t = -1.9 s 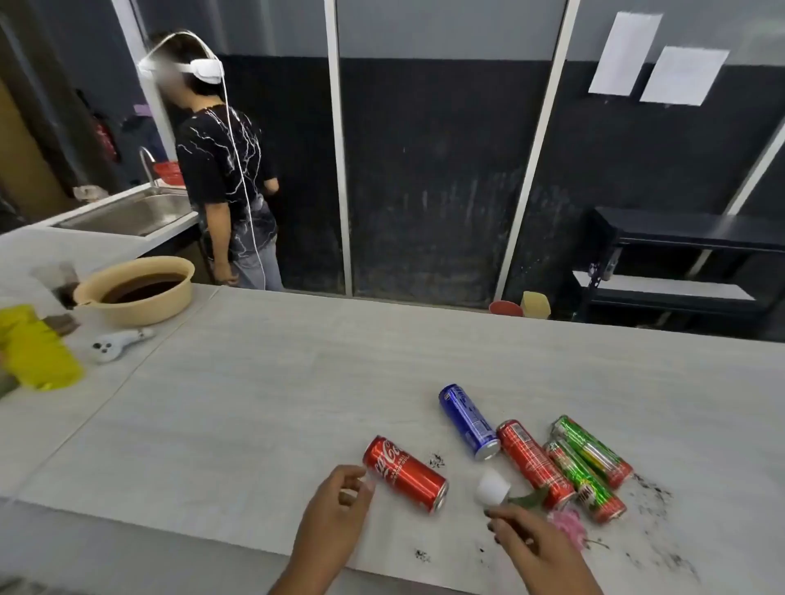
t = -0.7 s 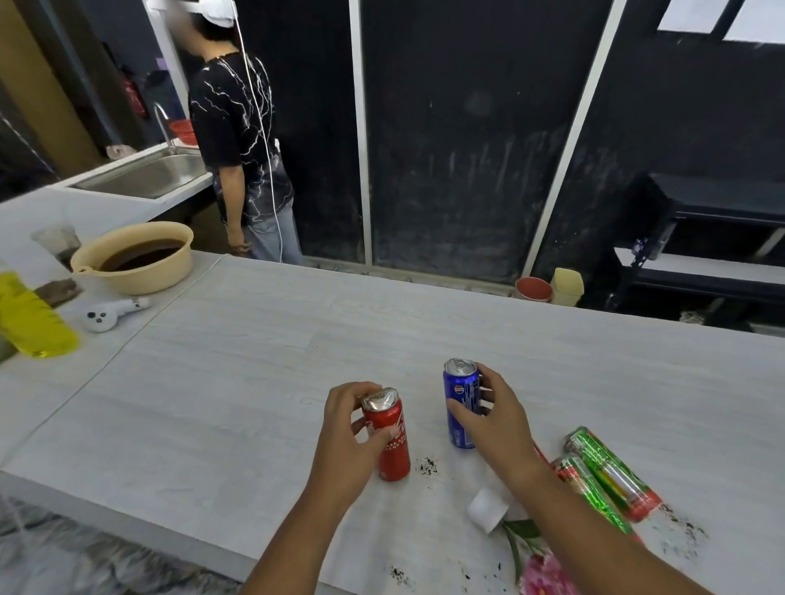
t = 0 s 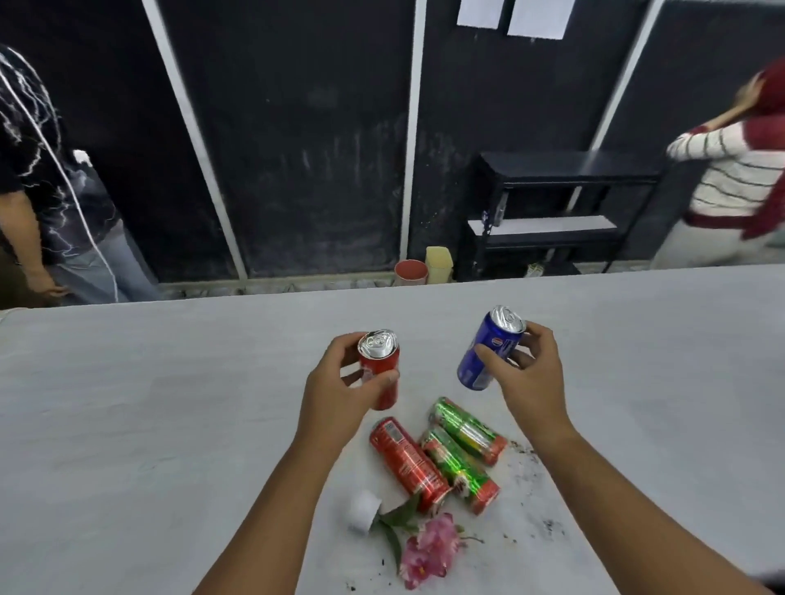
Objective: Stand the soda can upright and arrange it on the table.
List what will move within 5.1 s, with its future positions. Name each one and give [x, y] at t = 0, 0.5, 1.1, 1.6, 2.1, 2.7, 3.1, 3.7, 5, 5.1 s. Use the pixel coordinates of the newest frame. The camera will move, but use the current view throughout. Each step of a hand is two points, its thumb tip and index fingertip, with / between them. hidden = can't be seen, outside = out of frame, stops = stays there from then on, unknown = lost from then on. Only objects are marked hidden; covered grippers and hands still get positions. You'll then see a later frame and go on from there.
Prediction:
red Coca-Cola can: [380, 369] [565, 371] [581, 369] stops
blue Pepsi can: [491, 348] [632, 366] stops
red Coca-Cola can: [410, 464] [410, 464] [410, 464] [410, 464] [417, 464] [382, 409] [379, 407] [579, 396] [610, 414] [610, 414]
green Milo can: [467, 429] [467, 429] [467, 429] [467, 429] [467, 428] [479, 411] [473, 409] [657, 407] [662, 410] [662, 410]
left hand: [403, 377]/[380, 337] [584, 376]/[561, 340] [558, 378]/[529, 338] [438, 459]/[409, 409] [448, 495]/[410, 417] [373, 384]/[382, 397] [394, 419]/[379, 385] [603, 410]/[575, 372] [478, 412]/[466, 387] [440, 409]/[428, 390]
right hand: [489, 353]/[524, 324] [618, 366]/[659, 349] [623, 398]/[654, 392] [488, 446]/[495, 419] [478, 456]/[483, 427] [471, 417]/[491, 376] [460, 424]/[474, 394] [640, 410]/[663, 395] [556, 470]/[569, 456] [517, 471]/[528, 453]

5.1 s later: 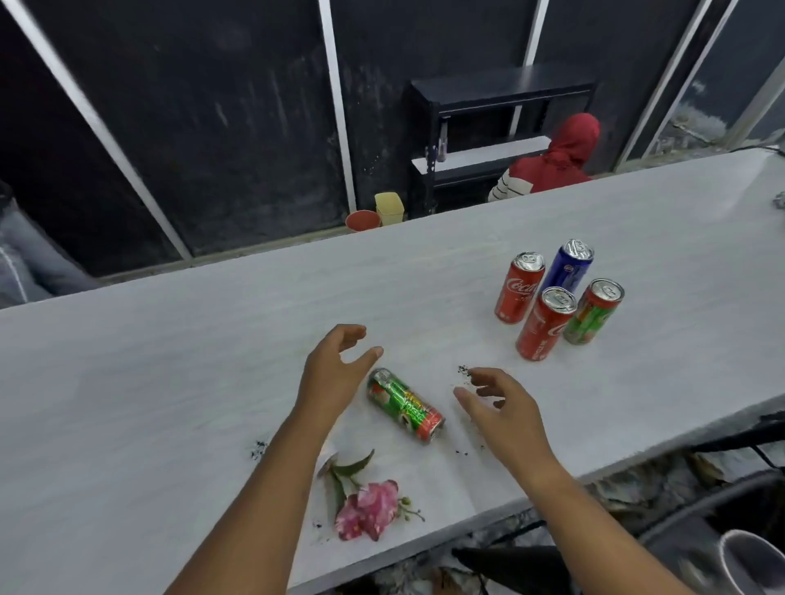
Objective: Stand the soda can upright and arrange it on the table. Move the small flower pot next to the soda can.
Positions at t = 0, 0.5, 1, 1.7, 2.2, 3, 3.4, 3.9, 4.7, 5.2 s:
green Milo can: [405, 405] [398, 397] [379, 386] [603, 361] [616, 358] stops
small white pot with pink flower: [353, 491] [353, 491] [353, 491] [353, 491] [353, 491] [353, 491] [355, 471] [363, 392] [408, 322] [465, 299]
left hand: [380, 349]/[367, 332] [280, 416]/[275, 401] [285, 415]/[280, 398] [423, 402]/[415, 373] [423, 404]/[418, 371] [268, 383]/[270, 360] [246, 389]/[246, 361] [248, 389]/[245, 361] [259, 376]/[252, 361] [415, 337]/[404, 316]
right hand: [458, 392]/[469, 374] [398, 421]/[409, 380] [366, 409]/[382, 368] [590, 371]/[621, 351] [585, 398]/[622, 388] [372, 434]/[371, 411] [310, 459]/[298, 430] [353, 376]/[347, 376] [395, 346]/[404, 328] [449, 307]/[462, 298]

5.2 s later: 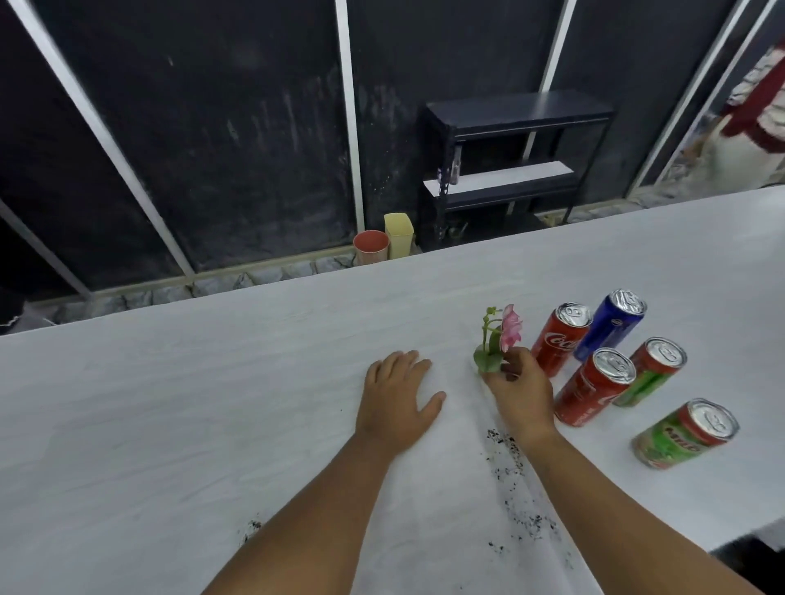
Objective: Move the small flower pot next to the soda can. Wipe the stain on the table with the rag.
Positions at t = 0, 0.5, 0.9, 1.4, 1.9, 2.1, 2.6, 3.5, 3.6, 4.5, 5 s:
brown rag: hidden hidden outside outside outside outside outside [397, 431] [378, 426] [330, 446] [308, 469]
left hand: [439, 393]/[425, 365] [438, 389]/[426, 357] [480, 464]/[468, 424] outside outside outside outside [374, 411]/[363, 406] [361, 411]/[352, 405] [185, 486]/[185, 461] [188, 486]/[184, 463]
right hand: [479, 361]/[494, 352] [520, 428]/[532, 403] outside/[669, 564] outside outside outside outside [408, 405]/[408, 391] [397, 406]/[393, 394] [335, 433]/[323, 421] [323, 477]/[311, 459]

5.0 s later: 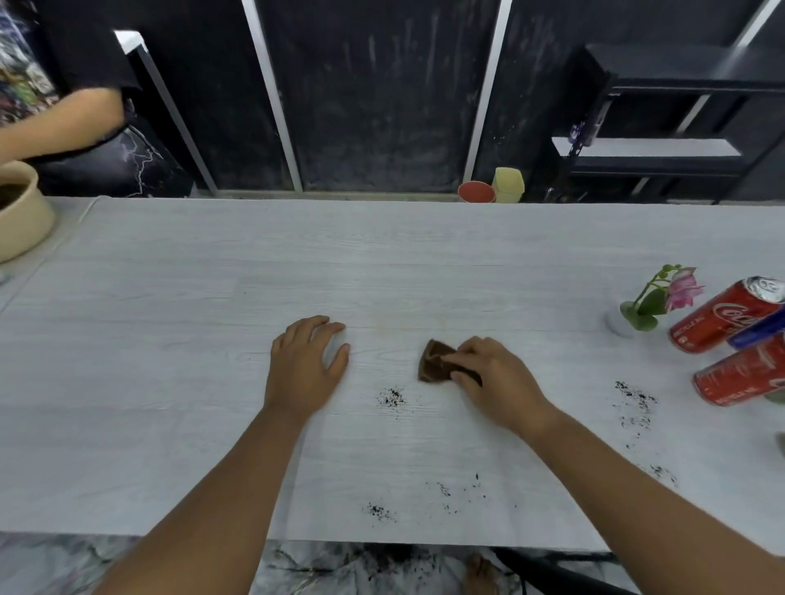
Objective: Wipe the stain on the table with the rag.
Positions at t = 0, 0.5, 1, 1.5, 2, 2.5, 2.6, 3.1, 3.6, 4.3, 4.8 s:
brown rag: [444, 363] [410, 360] [378, 450] [384, 358] [446, 457] [658, 420] [680, 413] [691, 387] [578, 409] [545, 407] [517, 380]
left hand: [342, 348]/[339, 329] [315, 392]/[312, 368] [314, 394]/[311, 373] [315, 395]/[311, 373] [314, 398]/[308, 381] [510, 382]/[506, 363] [534, 379]/[531, 360] [548, 372]/[542, 354] [530, 363]/[528, 350] [463, 357]/[460, 336] [462, 357]/[459, 335]
right hand: [458, 373]/[448, 355] [418, 352]/[405, 336] [393, 456]/[378, 438] [396, 362]/[385, 349] [455, 439]/[444, 422] [669, 400]/[664, 380] [689, 397]/[682, 378] [698, 402]/[691, 384] [588, 411]/[581, 391] [565, 401]/[558, 382] [528, 393]/[520, 376]

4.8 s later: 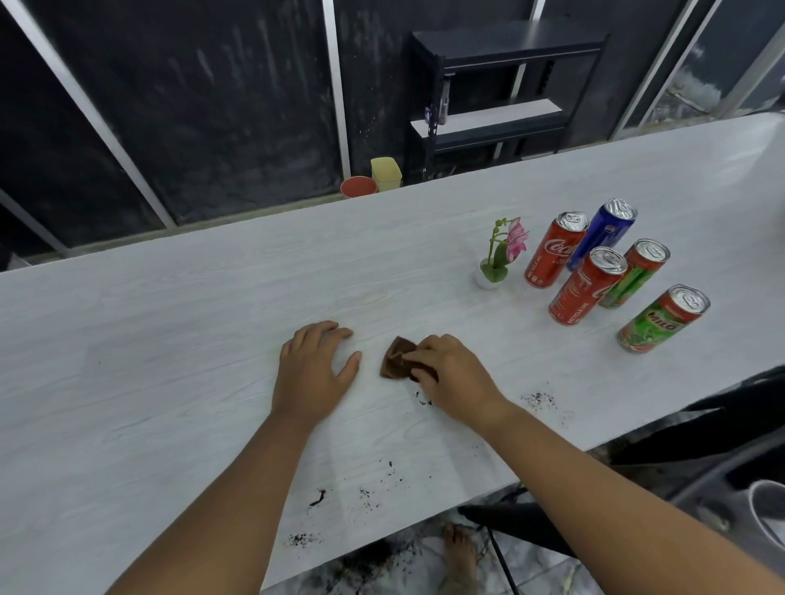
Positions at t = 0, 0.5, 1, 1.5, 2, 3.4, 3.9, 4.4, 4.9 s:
brown rag: [405, 361] [426, 365] [569, 363] [500, 400] [534, 384] [387, 426] [535, 377] [482, 400] [461, 386]
left hand: [354, 355]/[346, 335] [354, 355]/[347, 335] [354, 355]/[347, 337] [355, 355]/[348, 337] [352, 359]/[347, 339] [197, 477]/[195, 451] [273, 436]/[266, 424] [326, 400]/[326, 382] [283, 432]/[273, 389]
right hand: [419, 369]/[409, 356] [436, 377]/[428, 363] [578, 350]/[571, 330] [503, 421]/[503, 401] [543, 374]/[538, 357] [395, 435]/[393, 415] [548, 367]/[545, 352] [492, 415]/[491, 398] [466, 393]/[464, 378]

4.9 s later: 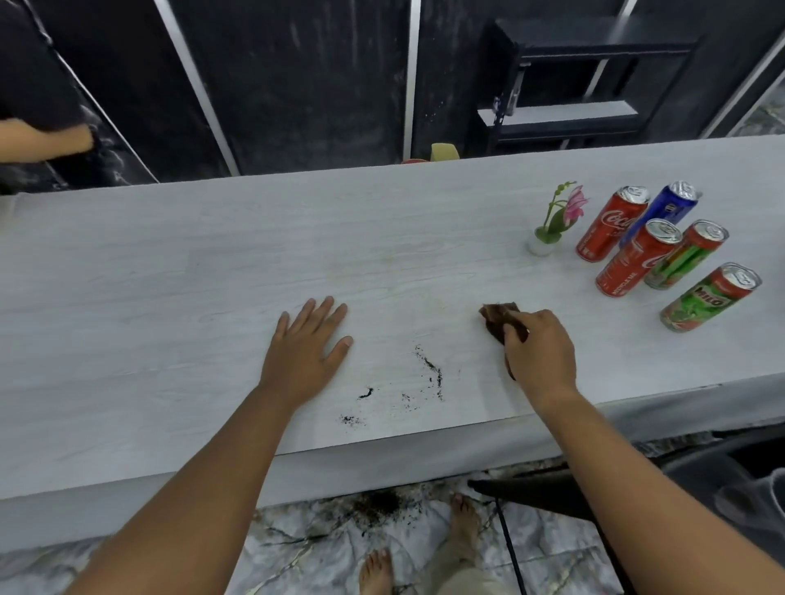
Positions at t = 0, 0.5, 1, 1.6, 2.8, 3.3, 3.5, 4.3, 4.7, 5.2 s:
brown rag: [503, 326] [439, 338] [379, 376] [372, 394] [361, 399] [348, 390] [350, 430] [374, 386] [398, 405] [515, 453]
left hand: [343, 338]/[337, 305] [300, 374]/[285, 339] [300, 373]/[286, 340] [296, 384]/[282, 347] [296, 383]/[281, 348] [295, 382]/[281, 348] [296, 384]/[282, 348] [296, 384]/[284, 352] [372, 389]/[363, 375] [510, 438]/[506, 437]
right hand: [507, 332]/[507, 321] [448, 325]/[443, 312] [388, 388]/[384, 371] [381, 407]/[377, 388] [363, 380]/[350, 370] [368, 399]/[355, 386] [370, 439]/[355, 426] [390, 397]/[378, 381] [420, 390]/[432, 372] [556, 454]/[549, 458]

